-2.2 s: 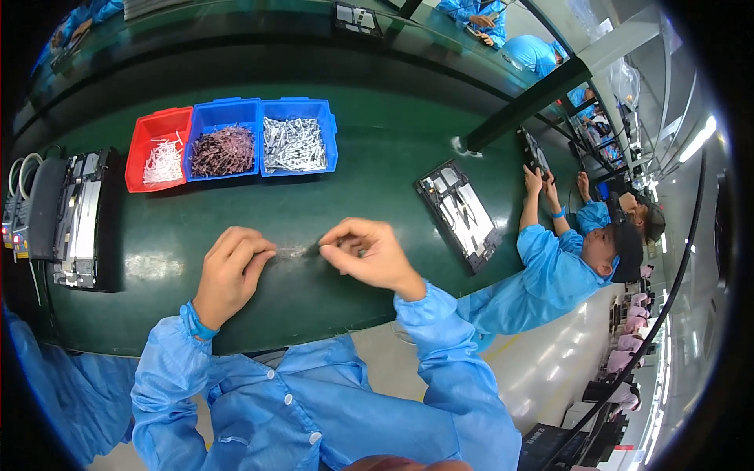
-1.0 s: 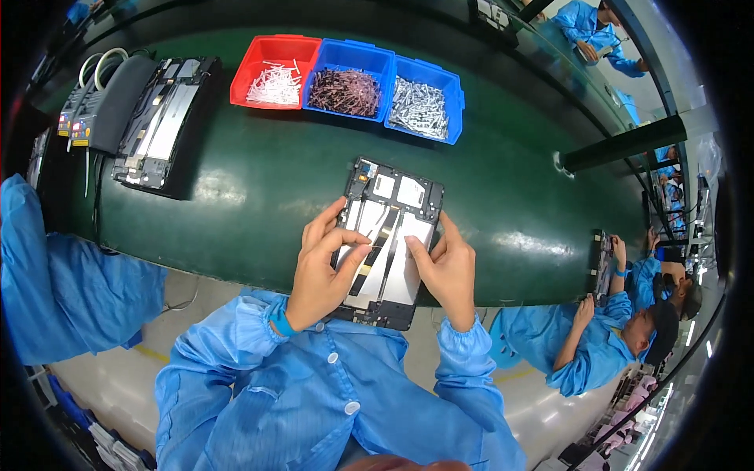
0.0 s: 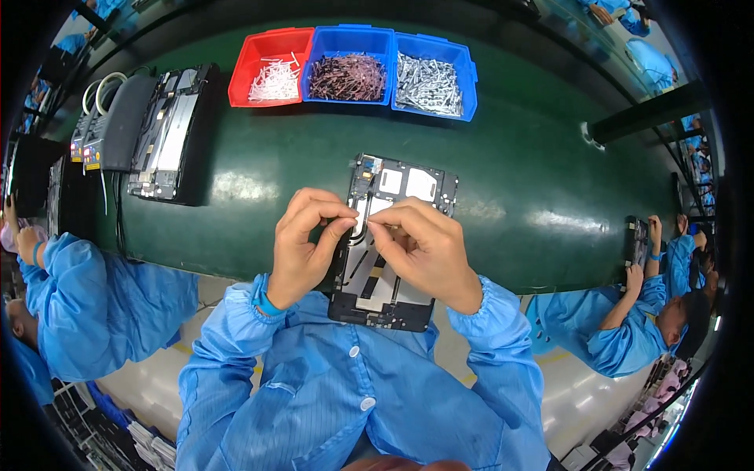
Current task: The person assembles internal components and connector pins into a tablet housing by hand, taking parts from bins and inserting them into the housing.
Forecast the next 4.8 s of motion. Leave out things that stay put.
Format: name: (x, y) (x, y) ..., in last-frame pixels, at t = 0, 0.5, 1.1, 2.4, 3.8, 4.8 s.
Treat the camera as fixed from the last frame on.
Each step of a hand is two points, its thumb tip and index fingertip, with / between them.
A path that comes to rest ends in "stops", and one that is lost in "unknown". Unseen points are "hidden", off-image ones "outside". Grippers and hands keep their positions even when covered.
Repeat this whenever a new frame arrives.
thin dark connector pin: (363, 219) (349, 206) (352, 199) (354, 199) hidden hidden
left hand: (350, 219)/(350, 211) (340, 198)/(339, 196) (342, 200)/(340, 201) (346, 199)/(341, 201) (358, 177)/(348, 183) (354, 165)/(359, 165)
right hand: (374, 231)/(376, 220) (368, 207)/(370, 201) (365, 209)/(370, 205) (368, 207)/(373, 206) (432, 93)/(430, 91) (370, 165)/(365, 157)

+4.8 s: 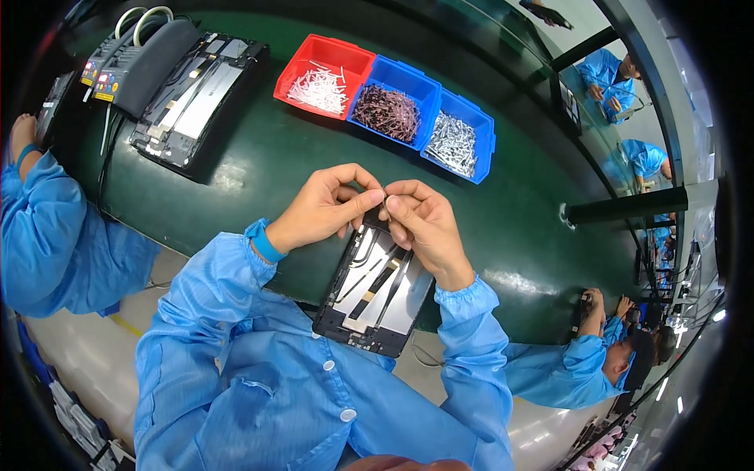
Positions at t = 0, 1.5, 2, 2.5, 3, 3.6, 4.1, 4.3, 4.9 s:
black tablet housing with silver interior: (379, 280) (383, 272) (379, 221) (374, 189) (378, 183) (377, 181) (378, 185) (379, 184) (390, 191)
small silver metal strip: (385, 195) (411, 249) (472, 223) (408, 267) (413, 259) (414, 258) (414, 259) (416, 255) (425, 258)
left hand: (379, 196)/(380, 196) (359, 267)/(350, 228) (369, 245)/(372, 226) (361, 222)/(358, 170) (363, 224)/(360, 184) (367, 230)/(360, 208) (362, 232)/(363, 200) (361, 228)/(365, 194) (365, 223)/(373, 174)
right hand: (392, 200)/(385, 190) (414, 249)/(418, 252) (475, 227)/(475, 224) (417, 265)/(421, 261) (422, 259)/(423, 258) (420, 258)/(422, 259) (419, 257)/(426, 261) (421, 252)/(427, 253) (428, 245)/(440, 225)

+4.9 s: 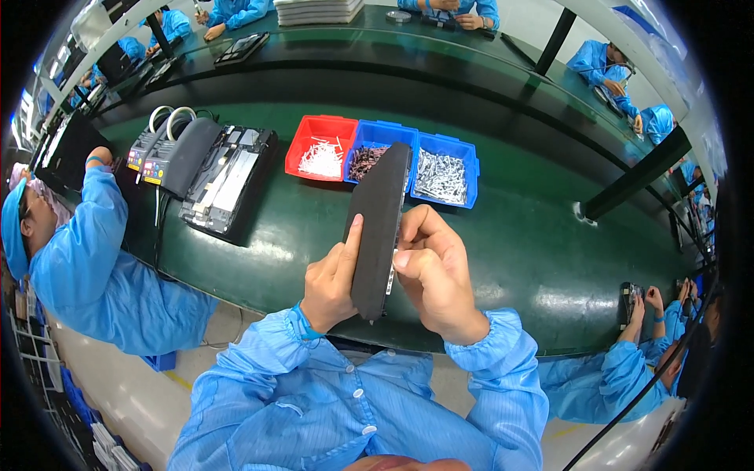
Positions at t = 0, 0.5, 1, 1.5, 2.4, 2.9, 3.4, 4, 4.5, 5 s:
black tablet housing with silver interior: (379, 230) (363, 220) (355, 232) (369, 206) (219, 170) (221, 173) (225, 173) stops
small silver metal strip: (392, 271) (361, 256) hidden hidden hidden hidden hidden hidden hidden hidden
left hand: (365, 259)/(357, 217) (358, 258)/(349, 217) (316, 227)/(333, 227) (337, 255)/(344, 269) (183, 198)/(188, 212) (181, 212)/(199, 228) (229, 225)/(214, 210) (334, 198)/(336, 187) (352, 174)/(349, 169) (332, 164)/(327, 161)
right hand: (392, 260)/(400, 242) (400, 243)/(414, 207) (395, 225)/(382, 212) (415, 224)/(403, 214) unknown

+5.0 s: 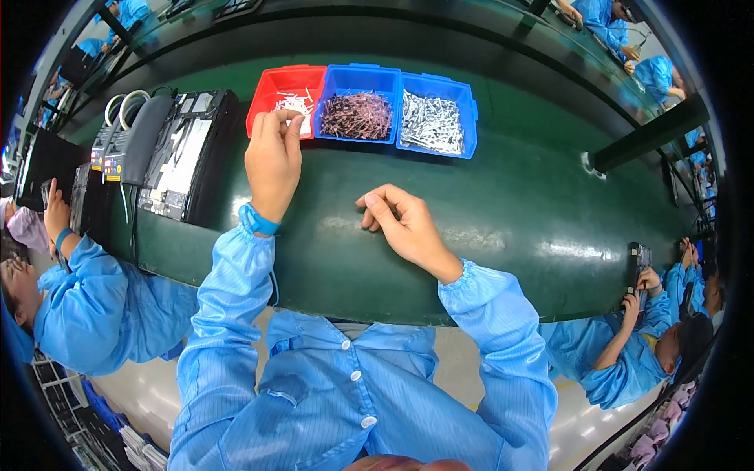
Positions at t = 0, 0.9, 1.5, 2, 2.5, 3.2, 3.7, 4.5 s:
thin dark connector pin: hidden (372, 186) (373, 184) (373, 186) (377, 190) (374, 201) stops
left hand: (302, 120)/(295, 116) (356, 187)/(356, 184) (353, 184)/(353, 183) (357, 188)/(357, 187) (357, 188)/(358, 183) (363, 204)/(368, 194) (365, 208)/(370, 196) (362, 207)/(362, 203)
right hand: (370, 197)/(362, 205) (385, 189)/(390, 185) (379, 198)/(389, 171) (383, 191)/(389, 187) (375, 203)/(385, 171) (376, 207)/(378, 201) stops

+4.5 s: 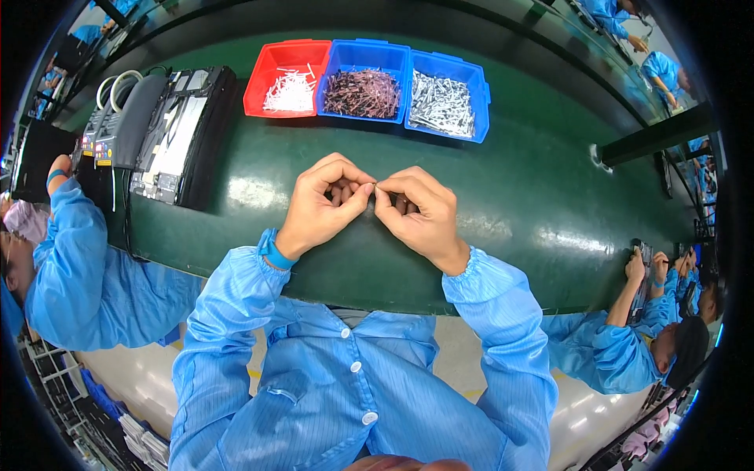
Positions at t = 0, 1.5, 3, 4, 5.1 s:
black tablet housing with silver interior: hidden (639, 274) (545, 245) (405, 249) (405, 249)
thin dark connector pin: (376, 184) (373, 182) (410, 214) (371, 214) (364, 203)
left hand: (366, 189)/(366, 186) (365, 185)/(370, 179) (387, 208)/(391, 202) (360, 217)/(364, 208) (356, 203)/(352, 201)
right hand: (380, 194)/(384, 190) (377, 189)/(379, 186) (567, 217)/(571, 211) (377, 229)/(379, 211) (376, 213)/(384, 209)

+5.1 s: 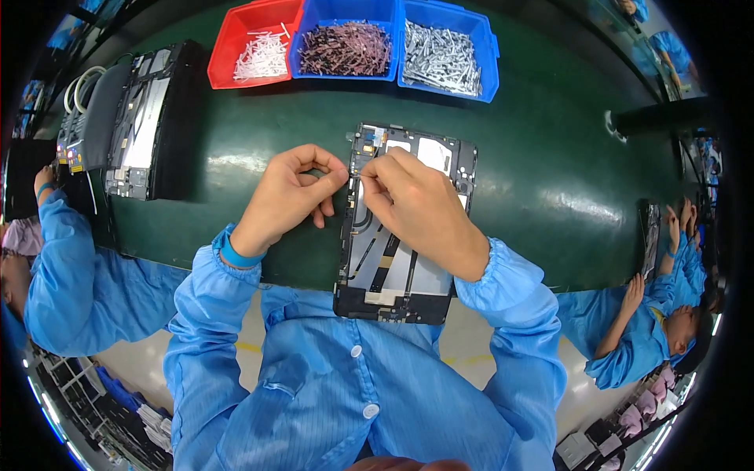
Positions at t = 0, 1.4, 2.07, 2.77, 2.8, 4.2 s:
left hand: (345, 175)/(341, 173) (341, 178)/(337, 177) (357, 176)/(348, 167) (357, 168)/(343, 168) (357, 168)/(343, 168) (370, 146)/(367, 141)
right hand: (369, 187)/(377, 181) (371, 190)/(374, 181) (382, 181)/(386, 175) (425, 59)/(422, 48) (427, 57)/(424, 48) (406, 124)/(400, 125)

